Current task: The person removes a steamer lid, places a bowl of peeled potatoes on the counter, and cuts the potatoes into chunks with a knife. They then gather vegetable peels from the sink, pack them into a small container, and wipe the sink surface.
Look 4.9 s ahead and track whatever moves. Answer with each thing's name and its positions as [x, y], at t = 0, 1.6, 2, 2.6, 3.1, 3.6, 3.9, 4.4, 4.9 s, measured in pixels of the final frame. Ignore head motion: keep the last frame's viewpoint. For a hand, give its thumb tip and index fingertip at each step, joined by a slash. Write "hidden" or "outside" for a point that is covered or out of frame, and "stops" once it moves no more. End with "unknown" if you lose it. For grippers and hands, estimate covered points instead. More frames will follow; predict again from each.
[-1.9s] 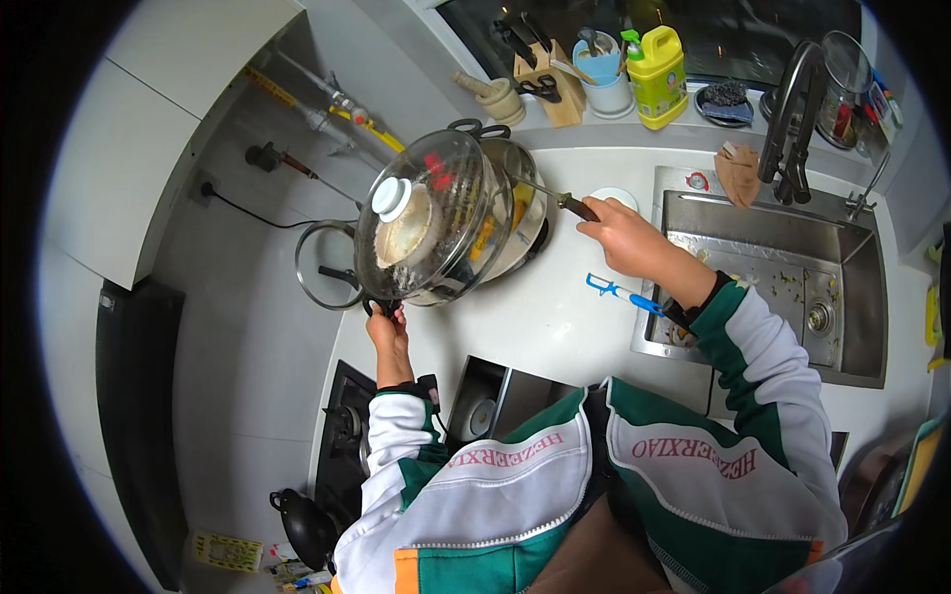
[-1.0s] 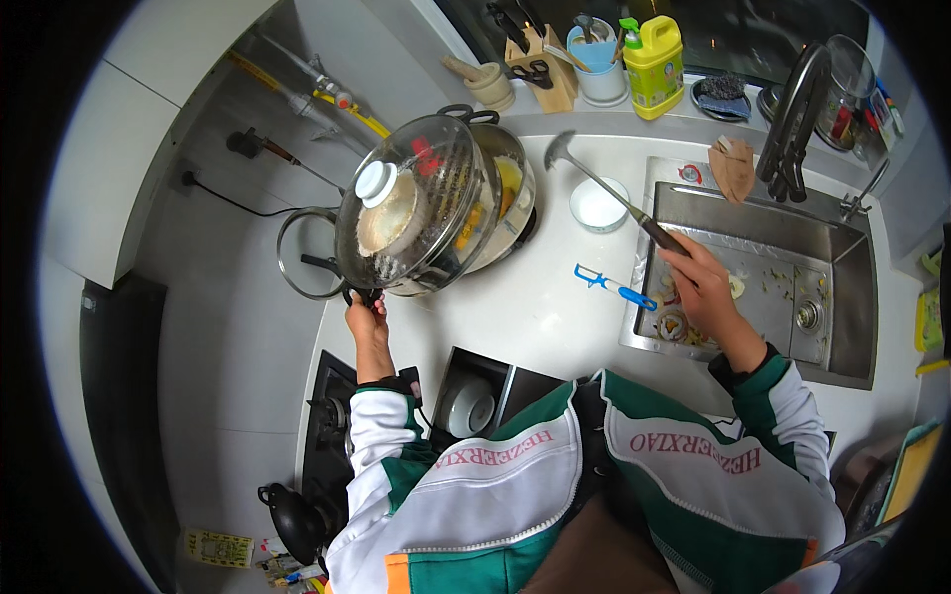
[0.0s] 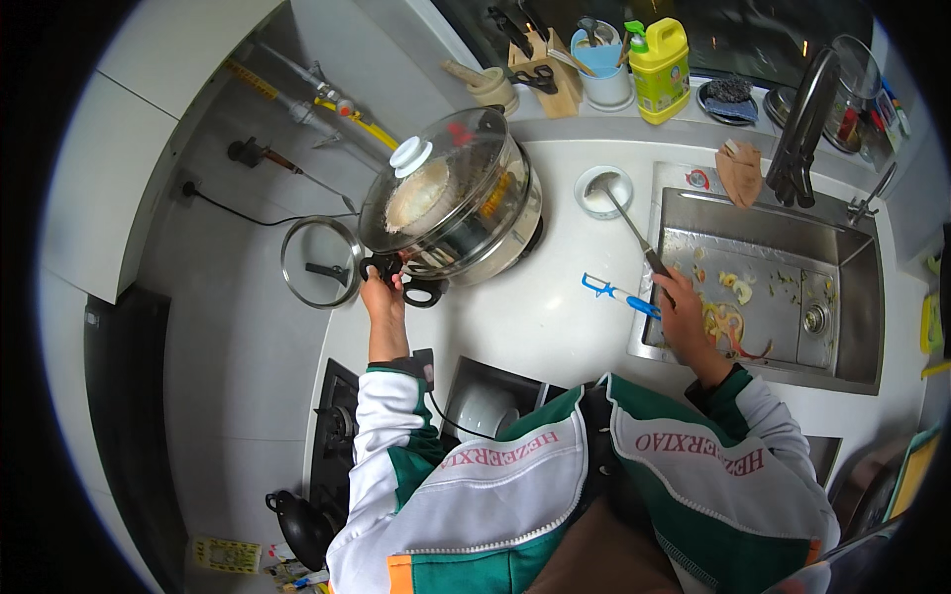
steel ladle with dark handle: [632, 227] [617, 268] stops
gray dish drawer: [508, 401] [508, 401] [508, 401] [508, 401] [508, 401] [508, 401] [508, 401] [488, 471] [485, 469]
left hand: [368, 265]/[384, 261] [384, 268]/[394, 272] [382, 276]/[393, 277] [381, 282]/[396, 288] [404, 316]/[414, 321] [412, 365]/[421, 366] [460, 426]/[472, 430] [493, 486]/[504, 486] [475, 478]/[491, 482]
right hand: [664, 297]/[657, 279] [498, 97]/[490, 101] [499, 100]/[495, 96] [564, 121]/[563, 123] [632, 316]/[638, 294] [626, 338]/[626, 295] [624, 341]/[624, 304] [548, 379]/[535, 347] [578, 396]/[580, 358]

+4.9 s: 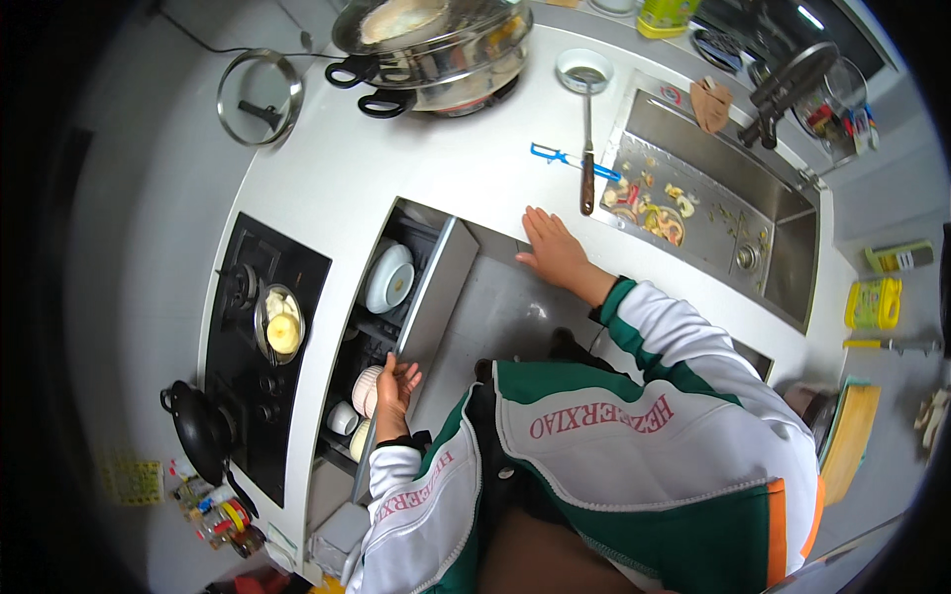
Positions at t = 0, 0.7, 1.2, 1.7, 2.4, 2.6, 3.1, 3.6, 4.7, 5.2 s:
gray dish drawer: [404, 339] [355, 388] [399, 241] stops
steel bowl of potato chunks: [279, 322] [279, 322] [279, 322] [279, 322] [276, 324] [285, 322] [306, 297] [433, 194] [510, 179] [522, 179]
black-handled knife: [263, 316] [263, 316] [263, 316] [273, 327] [258, 307] [254, 263] [402, 199] [587, 173] [590, 107] [587, 151]
left hand: [388, 353]/[404, 362] [374, 346]/[379, 346] [373, 415]/[379, 413] [289, 357]/[281, 358] [284, 346]/[274, 338] [278, 348]/[267, 347] [294, 326]/[295, 319] [398, 211]/[403, 207] [474, 192]/[473, 189] [484, 195]/[473, 176]
right hand: [521, 256]/[529, 216] [656, 230]/[662, 223] [576, 197]/[570, 177] [358, 313]/[337, 304] [262, 329]/[272, 325] [269, 294]/[278, 299] [421, 219]/[431, 214] [583, 202]/[599, 196] [594, 134]/[608, 132] [596, 183]/[614, 176]

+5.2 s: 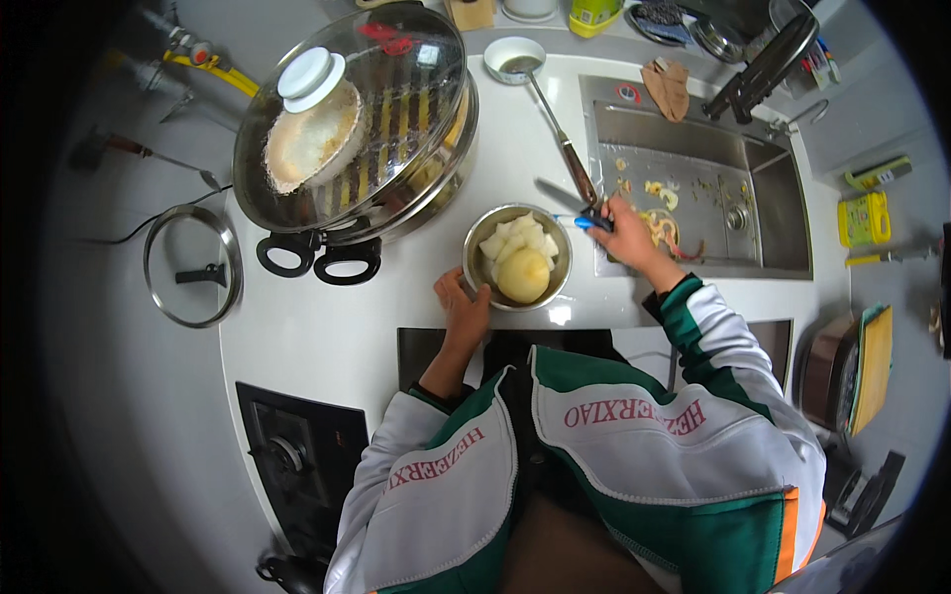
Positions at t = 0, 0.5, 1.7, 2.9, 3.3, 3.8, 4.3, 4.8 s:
blue peeler: [582, 221] [591, 147] [797, 137] [830, 41] hidden hidden hidden hidden
black-handled knife: [574, 205] [599, 177] [830, 118] [816, 35] [802, 156] [608, 212] [564, 235] [536, 255]
peeled potato: [523, 275] [508, 272] [525, 275] [525, 275] [525, 275] [523, 270] [506, 242] [522, 266]
left hand: [484, 288]/[463, 270] [530, 280]/[502, 250] [712, 214]/[711, 214] [660, 220]/[656, 229] [612, 213]/[612, 209] [528, 274]/[497, 266] [503, 243]/[496, 234] [516, 262]/[504, 255]
right hand: [591, 231]/[606, 218] [623, 207]/[632, 190] [816, 116]/[813, 117] [808, 30]/[810, 34] [789, 153]/[785, 149] [619, 240]/[618, 216] [580, 250]/[567, 231] [570, 267]/[569, 251]

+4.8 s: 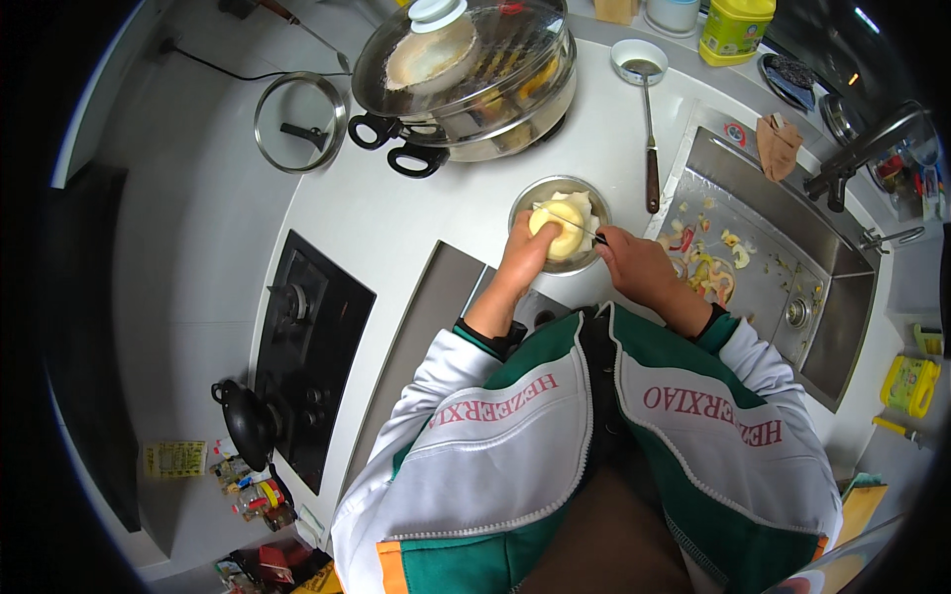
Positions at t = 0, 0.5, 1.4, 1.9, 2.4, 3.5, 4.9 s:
black-handled knife: [574, 226] [560, 228] [560, 232] [558, 226] [556, 221] [603, 183] [555, 220]
peeled potato: [557, 229] [550, 239] [548, 240] [547, 237] [548, 234] [537, 223] [534, 216]
left hand: [555, 224]/[551, 217] [547, 233]/[543, 226] [547, 233]/[548, 227] [545, 231]/[551, 224] [546, 229]/[549, 221] [534, 223]/[528, 206] [543, 223]/[518, 213]
right hand: [599, 250]/[606, 238] [587, 255]/[600, 249] [582, 254]/[592, 249] [581, 247]/[588, 247] [582, 243]/[589, 248] [605, 215]/[615, 212] [575, 243]/[588, 236]

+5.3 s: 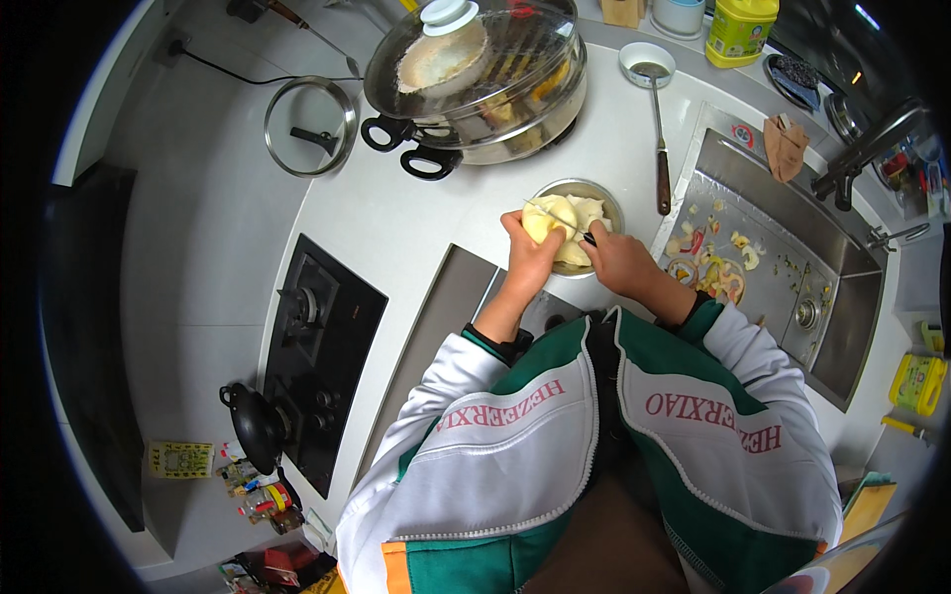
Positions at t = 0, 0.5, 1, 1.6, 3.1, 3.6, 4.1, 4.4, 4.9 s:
peeled potato: [548, 220] [552, 230] [543, 230] [538, 232] [551, 243] stops
left hand: [557, 227]/[531, 218] [554, 233]/[539, 225] [542, 233]/[539, 219] [526, 227]/[537, 215] [561, 248]/[544, 227] [562, 253]/[544, 229] [552, 241]/[545, 218] [553, 237]/[546, 219] [555, 234]/[558, 217]

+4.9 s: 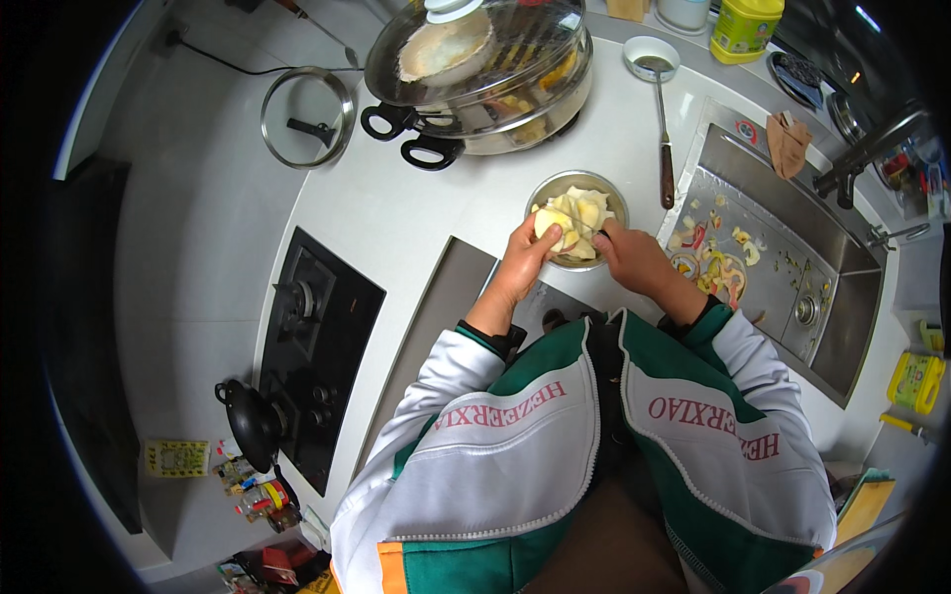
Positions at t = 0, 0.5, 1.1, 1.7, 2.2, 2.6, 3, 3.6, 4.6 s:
black-handled knife: [581, 224] [573, 224] [566, 221] [567, 208] [564, 223] [566, 223] [563, 223] stops
left hand: [559, 226]/[562, 209] [559, 229]/[563, 219] [561, 234]/[569, 224] [552, 236]/[551, 211] [546, 232]/[546, 211] [551, 232]/[549, 209] [553, 235]/[553, 210] [556, 232]/[554, 211] [541, 222]/[541, 207]
right hand: [595, 239]/[607, 239] [586, 241]/[602, 240] [584, 241]/[598, 238] [587, 231]/[591, 239] [583, 245]/[595, 246] stops

